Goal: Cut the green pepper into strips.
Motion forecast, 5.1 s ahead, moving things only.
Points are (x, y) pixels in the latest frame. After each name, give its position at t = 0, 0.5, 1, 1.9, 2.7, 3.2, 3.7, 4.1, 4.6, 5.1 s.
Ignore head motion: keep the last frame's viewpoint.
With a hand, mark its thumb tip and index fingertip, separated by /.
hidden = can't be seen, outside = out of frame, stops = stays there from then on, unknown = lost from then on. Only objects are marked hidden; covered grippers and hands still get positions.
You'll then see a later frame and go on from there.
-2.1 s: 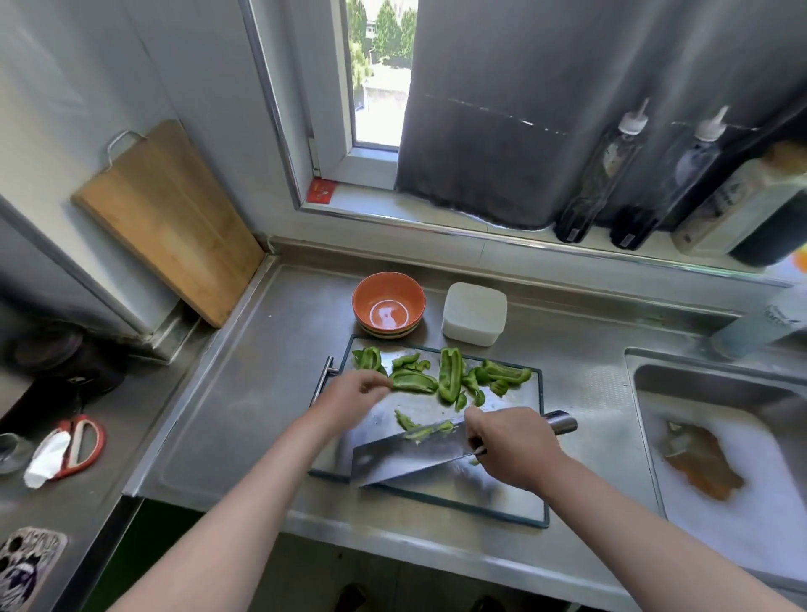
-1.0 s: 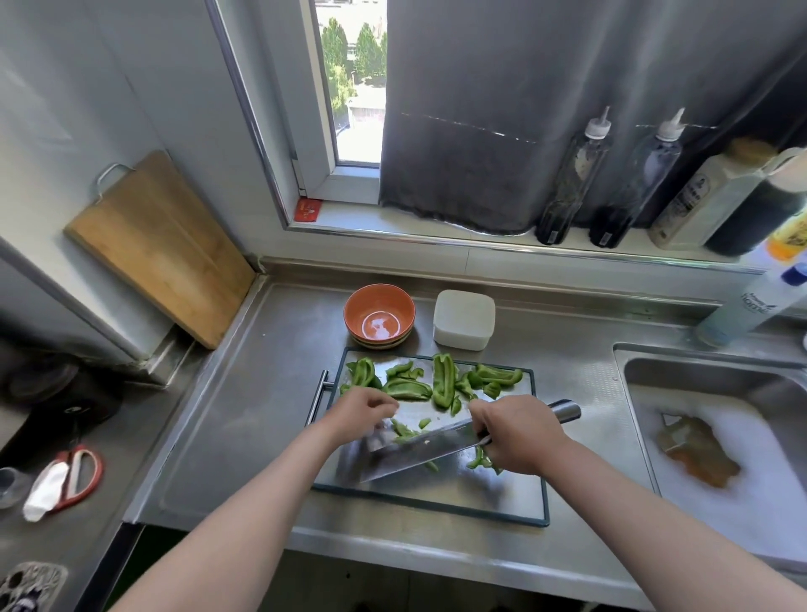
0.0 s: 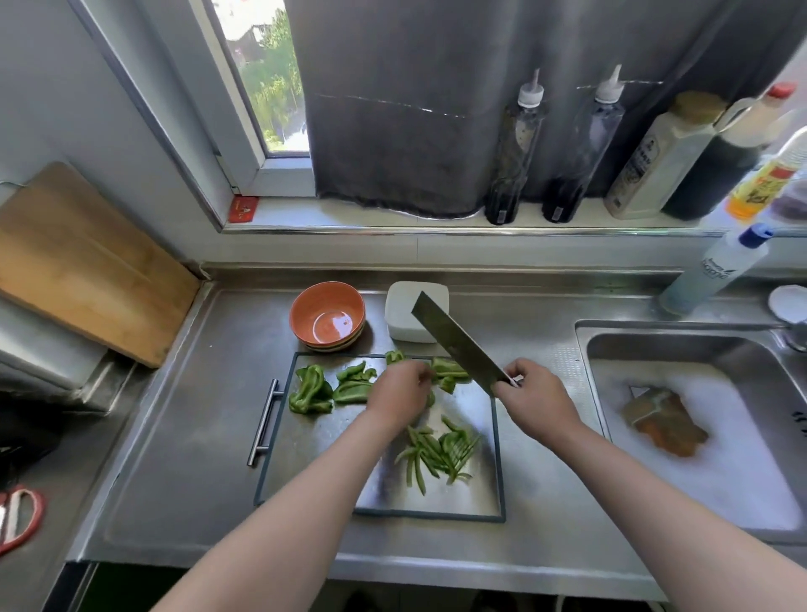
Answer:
steel cleaver: (464, 346) (488, 332) (399, 363) (332, 450) (334, 445) (323, 458) (328, 453) (334, 441) (331, 441) (305, 455)
long green pepper piece: (449, 368) (468, 359) (382, 415) (346, 468) (338, 486) (349, 493) (343, 479) (348, 477) (329, 453) (332, 454)
left hand: (425, 378)/(432, 373) (470, 362)/(465, 356) (382, 432)/(377, 429) (332, 488)/(338, 478) (342, 515)/(348, 470) (356, 506)/(355, 480) (349, 496)/(349, 478) (355, 502)/(351, 469) (320, 475)/(332, 461) (324, 482)/(341, 460)
right hand: (493, 382)/(501, 387) (516, 368)/(520, 372) (435, 393)/(442, 397) (373, 465)/(374, 462) (378, 458)/(377, 457) (368, 466)/(368, 457) (370, 470)/(371, 467) (375, 462)/(374, 465) (370, 458)/(365, 453) (353, 467)/(355, 466)

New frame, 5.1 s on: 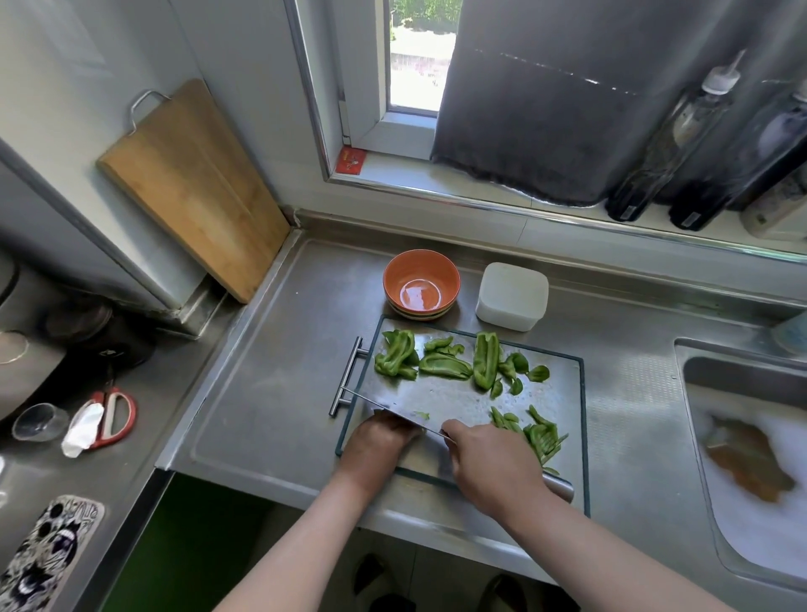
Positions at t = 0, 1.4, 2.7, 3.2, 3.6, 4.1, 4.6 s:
steel cleaver: (403, 416) (402, 386) (411, 415) (398, 395) (400, 397) (408, 415) (407, 410)
left hand: (404, 446)/(426, 428) (414, 426)/(414, 427) stops
right hand: (453, 439)/(451, 438) (442, 412)/(438, 420) (467, 438)/(467, 437) (450, 425)/(445, 427) (451, 425)/(450, 428) (453, 438)/(462, 446) (458, 437)/(461, 443)

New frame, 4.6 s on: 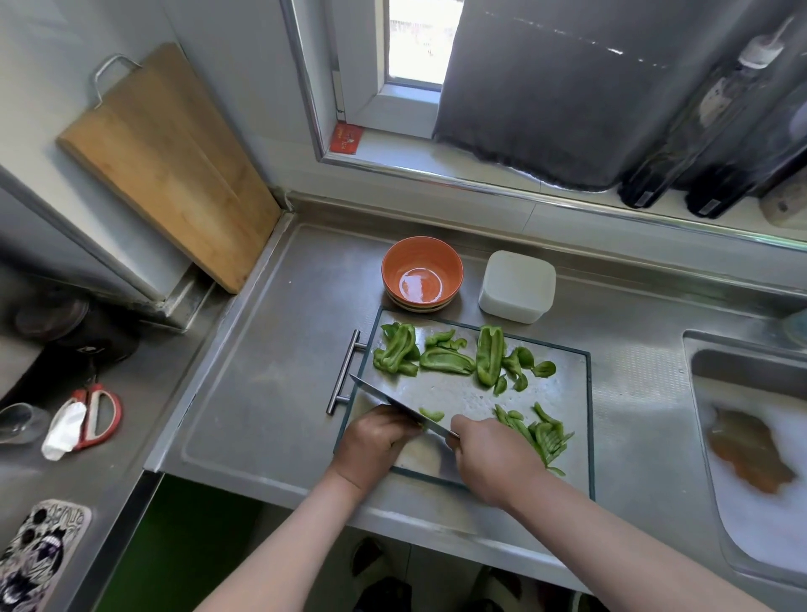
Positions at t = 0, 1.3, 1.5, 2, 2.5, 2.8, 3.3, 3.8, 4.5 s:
steel cleaver: (409, 410) (397, 411) (402, 416) (405, 417) (438, 416) (441, 419) (411, 411) (412, 411) (420, 408)
long green pepper piece: (421, 423) (408, 423) (409, 425) (408, 429) (411, 431) (423, 428) (412, 424) (410, 422) (405, 421)
right hand: (462, 439)/(465, 445) (449, 439)/(453, 447) (456, 447)/(460, 457) (456, 449)/(458, 458) (495, 455)/(488, 459) (492, 447)/(496, 460) (460, 439)/(464, 446) (461, 441)/(465, 449) (473, 444)/(472, 450)

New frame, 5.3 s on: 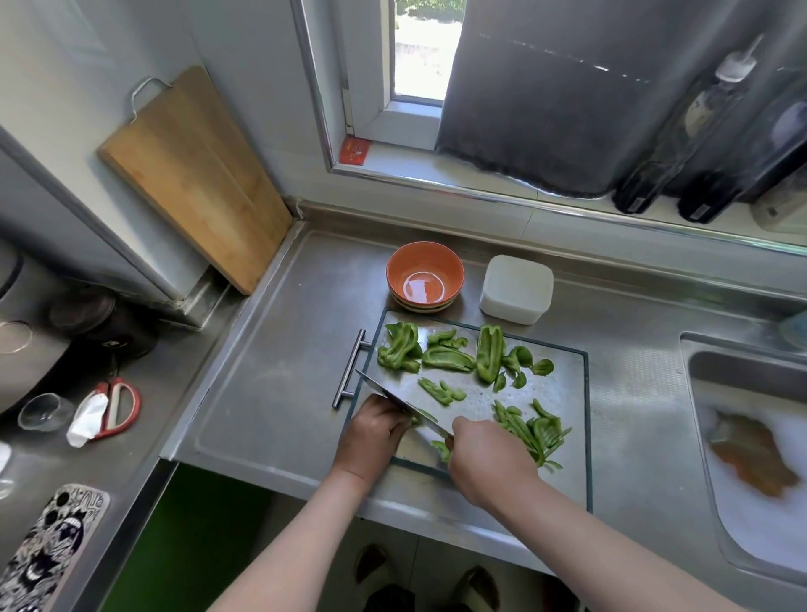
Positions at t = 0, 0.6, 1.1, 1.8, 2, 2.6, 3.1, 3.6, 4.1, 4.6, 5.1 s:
steel cleaver: (410, 406) (410, 403) (411, 396) (410, 396) (405, 394) (404, 388) (408, 391) (403, 396) (395, 392) (434, 402) (468, 438)
long green pepper piece: (416, 418) (415, 419) hidden hidden hidden hidden (403, 410) (428, 395) (428, 395) (428, 395) (440, 396)
left hand: (409, 417)/(409, 420) (410, 417)/(410, 418) (411, 415)/(411, 417) (407, 412)/(407, 415) (409, 408)/(407, 414) (406, 415)/(407, 416) (397, 424)/(398, 419) (402, 427)/(402, 417) (401, 424)/(401, 417) (375, 403)/(383, 399) (472, 410)/(474, 408)
right hand: (474, 446)/(464, 444) (466, 436)/(461, 437) (463, 424)/(460, 430) (456, 420)/(464, 428) (458, 417)/(458, 422) (456, 417)/(449, 420) (452, 413)/(461, 424) (450, 419)/(455, 429) (450, 418)/(447, 420) (483, 409)/(498, 415) (553, 448)/(542, 435)

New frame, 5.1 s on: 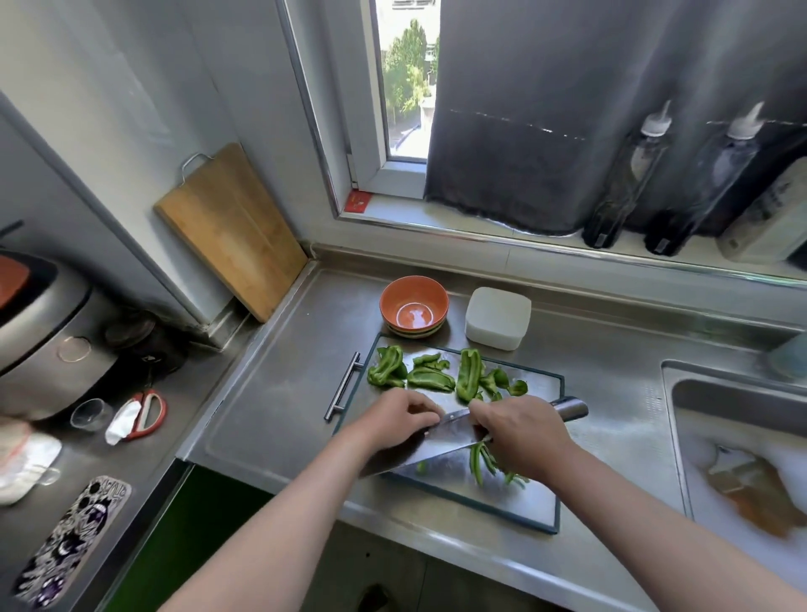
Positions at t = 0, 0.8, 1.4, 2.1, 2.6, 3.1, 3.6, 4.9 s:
steel cleaver: (431, 442) (519, 405) (551, 392) (542, 382) (547, 392) (533, 376) (426, 398) (375, 420)
bunch of green pepper strips: (494, 467) (494, 467) (494, 467) (494, 467) (501, 448) (492, 441) stops
long green pepper piece: (424, 414) (441, 416) hidden hidden hidden hidden hidden hidden
small green pepper piece: (517, 387) (517, 387) (517, 387) (517, 387) (517, 387) (486, 376) (386, 418) (373, 415)
left hand: (439, 420)/(442, 418) (441, 454)/(432, 391) (497, 391)/(511, 379) (463, 386)/(469, 382) (484, 427)/(491, 407) (456, 420)/(468, 414) (388, 420)/(393, 426) (375, 420)/(377, 421)
right hand: (510, 455)/(495, 440) (545, 455)/(549, 468) (565, 438)/(565, 451) (556, 422)/(559, 437) (562, 435)/(563, 450) (550, 416)/(554, 431) (453, 425)/(468, 438) (412, 449)/(408, 459)

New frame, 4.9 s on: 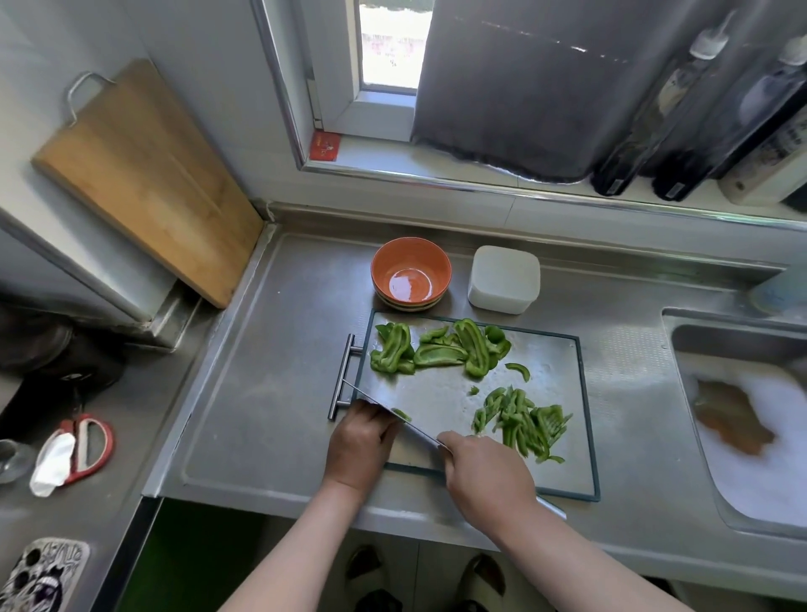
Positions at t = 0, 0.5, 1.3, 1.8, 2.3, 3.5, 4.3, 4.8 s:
steel cleaver: (401, 419) (403, 417) (408, 414) (420, 417) (457, 388) (575, 344) (578, 373) (616, 367)
bunch of green pepper strips: (526, 424) (526, 424) (526, 424) (526, 424) (526, 424) (526, 424) (542, 421) (558, 404)
left hand: (396, 416)/(395, 415) (400, 417)/(400, 418) (401, 417)/(399, 422) (398, 421)/(398, 421) (397, 412)/(393, 386) (526, 366)/(529, 369) (560, 451)/(533, 367) (572, 453)/(552, 371)
right hand: (451, 447)/(446, 457) (462, 456)/(457, 465) (458, 449)/(457, 465) (475, 457)/(468, 470) (497, 416)/(510, 441) (604, 383)/(614, 409) (600, 415)/(598, 438) (634, 405)/(622, 427)

